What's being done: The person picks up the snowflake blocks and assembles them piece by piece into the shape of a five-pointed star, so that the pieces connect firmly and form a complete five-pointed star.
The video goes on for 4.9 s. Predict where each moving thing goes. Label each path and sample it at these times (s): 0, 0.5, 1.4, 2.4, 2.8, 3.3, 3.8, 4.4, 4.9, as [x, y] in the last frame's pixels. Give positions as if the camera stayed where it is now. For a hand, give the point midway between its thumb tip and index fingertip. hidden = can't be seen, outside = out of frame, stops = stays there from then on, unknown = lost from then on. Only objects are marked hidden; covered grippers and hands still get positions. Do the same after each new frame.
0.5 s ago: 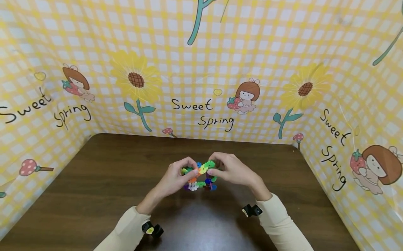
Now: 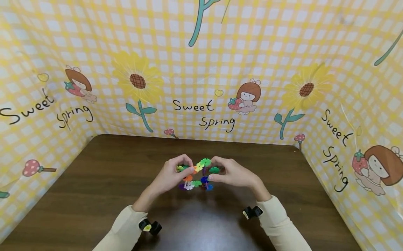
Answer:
multicolored snowflake block star: [198, 174] [192, 175] [194, 177] [200, 182] [199, 188] [201, 186] [202, 186] [200, 183] [200, 182]
left hand: [188, 168] [182, 168] [185, 171] [190, 172] [194, 173] [197, 179] [197, 181] [195, 176] [194, 174]
right hand: [201, 171] [194, 162] [195, 168] [196, 164] [196, 166] [199, 165] [202, 171] [201, 181] [202, 179]

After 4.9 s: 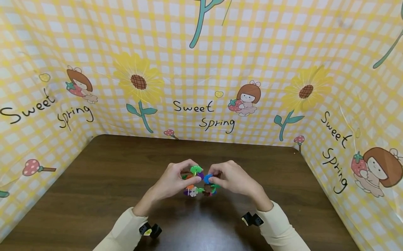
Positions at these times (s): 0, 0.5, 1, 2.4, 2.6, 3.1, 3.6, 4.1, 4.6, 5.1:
multicolored snowflake block star: [200, 182] [201, 183] [203, 182] [199, 175] [199, 175] [201, 177] [202, 177] [200, 179] [200, 179] [204, 171]
left hand: [194, 174] [193, 175] [193, 175] [186, 165] [187, 165] [188, 166] [192, 169] [191, 171] [192, 170] [177, 171]
right hand: [202, 179] [200, 179] [200, 178] [211, 170] [211, 169] [212, 168] [212, 166] [211, 168] [210, 169] [219, 163]

